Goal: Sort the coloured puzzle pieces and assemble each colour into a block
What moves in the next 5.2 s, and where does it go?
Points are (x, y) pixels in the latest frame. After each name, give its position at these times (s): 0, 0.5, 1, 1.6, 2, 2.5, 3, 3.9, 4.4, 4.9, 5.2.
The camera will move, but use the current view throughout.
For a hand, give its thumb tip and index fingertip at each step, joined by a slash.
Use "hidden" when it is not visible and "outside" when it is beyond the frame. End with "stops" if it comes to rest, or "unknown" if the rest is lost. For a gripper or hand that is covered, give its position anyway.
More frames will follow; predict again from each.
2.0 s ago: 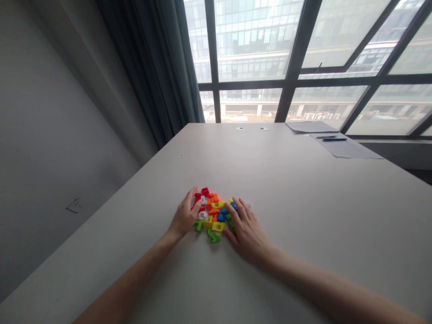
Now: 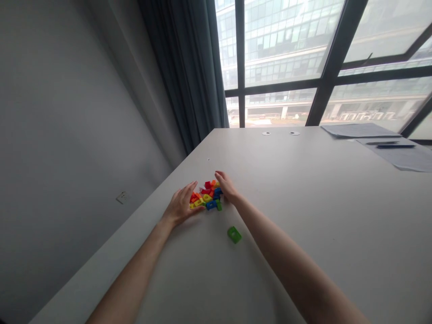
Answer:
left hand: (203, 203)/(197, 183) (191, 217)/(177, 198) (195, 205)/(187, 189) (231, 202)/(236, 187) (280, 232)/(289, 219) (277, 232)/(285, 221) (277, 232)/(286, 222) (277, 232)/(286, 222) (277, 232)/(286, 222) (278, 233)/(286, 223) (262, 209)/(264, 196)
right hand: (217, 174)/(215, 172) (229, 243)/(235, 212) (206, 202)/(216, 184) (369, 236)/(358, 219) (373, 243)/(357, 233) (363, 250)/(344, 233) stops

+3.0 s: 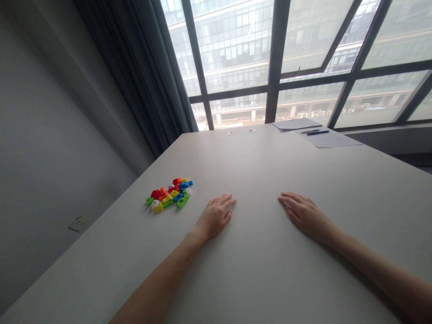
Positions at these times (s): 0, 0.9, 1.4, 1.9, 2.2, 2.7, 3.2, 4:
pile of coloured puzzle pieces: (169, 194) (169, 194) (169, 194) (169, 194) (169, 194) (169, 194) (170, 194) (183, 191)
left hand: (229, 211)/(236, 201) (229, 211)/(237, 202) (229, 211)/(237, 202) (230, 212)/(237, 202) (214, 194)/(217, 184) (129, 190)/(134, 185) (152, 178)/(159, 178) (181, 173)/(186, 171)

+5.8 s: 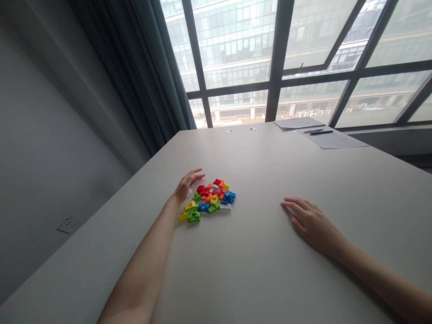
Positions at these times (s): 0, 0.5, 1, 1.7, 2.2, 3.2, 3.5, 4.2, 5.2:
pile of coloured puzzle pieces: (209, 200) (229, 202) (239, 212) (243, 212) (249, 215) stops
flat green puzzle piece: hidden hidden (236, 231) (238, 229) (241, 233) (239, 227) (239, 227) (240, 230) (256, 242)
blue puzzle piece: hidden hidden hidden hidden (269, 219) (275, 226) (271, 224) (267, 222) hidden
left hand: (197, 174)/(202, 170) (228, 175)/(234, 171) (238, 175)/(245, 174) (242, 238)/(236, 203) (242, 239)/(237, 205) (236, 235)/(231, 201) (235, 231)/(233, 201) (234, 232)/(236, 229) (249, 244)/(252, 244)
right hand: (292, 216)/(281, 205) (293, 215)/(282, 206) (293, 215)/(281, 205) (268, 229)/(253, 210) (269, 225)/(263, 214) (281, 229)/(270, 226) (271, 226)/(269, 225) (273, 221)/(266, 213) (262, 245)/(261, 241)

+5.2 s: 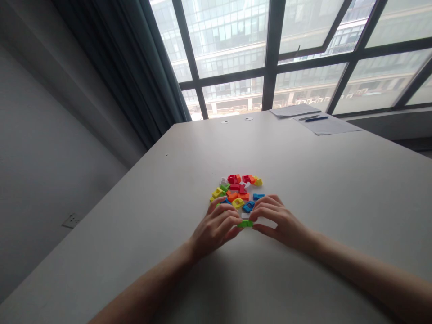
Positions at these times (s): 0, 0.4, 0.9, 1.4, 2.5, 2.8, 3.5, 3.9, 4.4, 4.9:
flat green puzzle piece: (246, 224) (250, 216) (290, 180) stops
green puzzle piece with square hole: hidden hidden (218, 209) (221, 210) (224, 212) (231, 214) (239, 222) (253, 199) (291, 171) (289, 175)
left hand: (241, 226)/(243, 226) (237, 226)/(240, 223) (223, 207)/(227, 199) (224, 215)/(227, 201) (232, 220)/(226, 208) (239, 228)/(229, 209) (246, 238)/(236, 219) (240, 226)/(236, 207) (238, 223)/(236, 210) (238, 225)/(237, 213)
right hand: (253, 227)/(252, 223) (259, 216)/(259, 215) (296, 182)/(297, 180) (296, 181)/(296, 176) (275, 200)/(267, 199) (254, 221)/(249, 219) (246, 228)/(252, 225) (261, 201)/(260, 197) (296, 171)/(294, 170) (292, 175)/(289, 170)

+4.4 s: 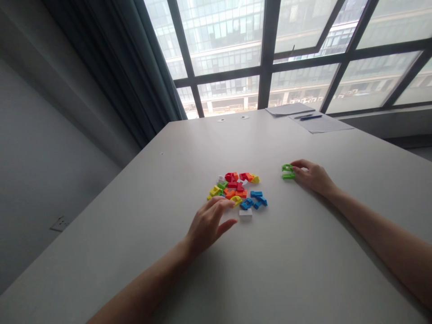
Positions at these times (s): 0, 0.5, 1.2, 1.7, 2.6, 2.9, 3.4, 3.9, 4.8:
notched green puzzle piece: (219, 193) (219, 193) (219, 193) (219, 193) (219, 193) (216, 198) (217, 199) (218, 191) (269, 211)
left hand: (237, 220)/(235, 207) (237, 222)/(236, 211) (236, 222)/(236, 210) (236, 221)/(235, 211) (216, 203)/(221, 190) (215, 203)/(219, 193) (215, 202)/(215, 198) (215, 195)/(213, 194) (270, 214)/(267, 212)
right hand: (293, 168)/(291, 167) (289, 172)/(286, 168) (288, 181)/(283, 172) (289, 181)/(282, 172) (288, 175)/(282, 172) (282, 182)/(273, 178) (283, 182)/(274, 176) (281, 184)/(271, 180) (275, 214)/(272, 207)

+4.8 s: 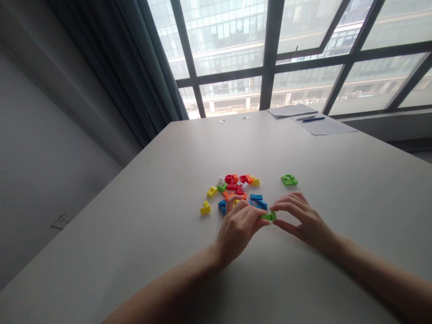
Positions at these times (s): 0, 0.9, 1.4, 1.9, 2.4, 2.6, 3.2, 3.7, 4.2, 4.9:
notched green puzzle piece: (269, 217) (296, 187) (294, 187) stops
T-shaped green puzzle piece: (221, 187) (221, 187) (221, 187) (221, 187) (221, 187) (221, 187) (221, 187) (222, 185) (259, 202) (271, 216)
left hand: (269, 220)/(266, 218) (257, 214)/(259, 211) (258, 215)/(259, 212) (259, 215)/(260, 213) (261, 215)/(262, 213) (261, 215)/(262, 213) (219, 184)/(221, 179) (219, 189)/(221, 187) (259, 208)/(255, 207) (267, 222)/(267, 220)
right hand: (275, 220)/(271, 212) (303, 189)/(303, 187) (301, 188)/(300, 183) (299, 187)/(295, 180) (297, 187)/(295, 182) (297, 187)/(294, 182) (302, 186)/(295, 181) (303, 185)/(295, 181) (285, 205)/(277, 201) (275, 221)/(280, 223)

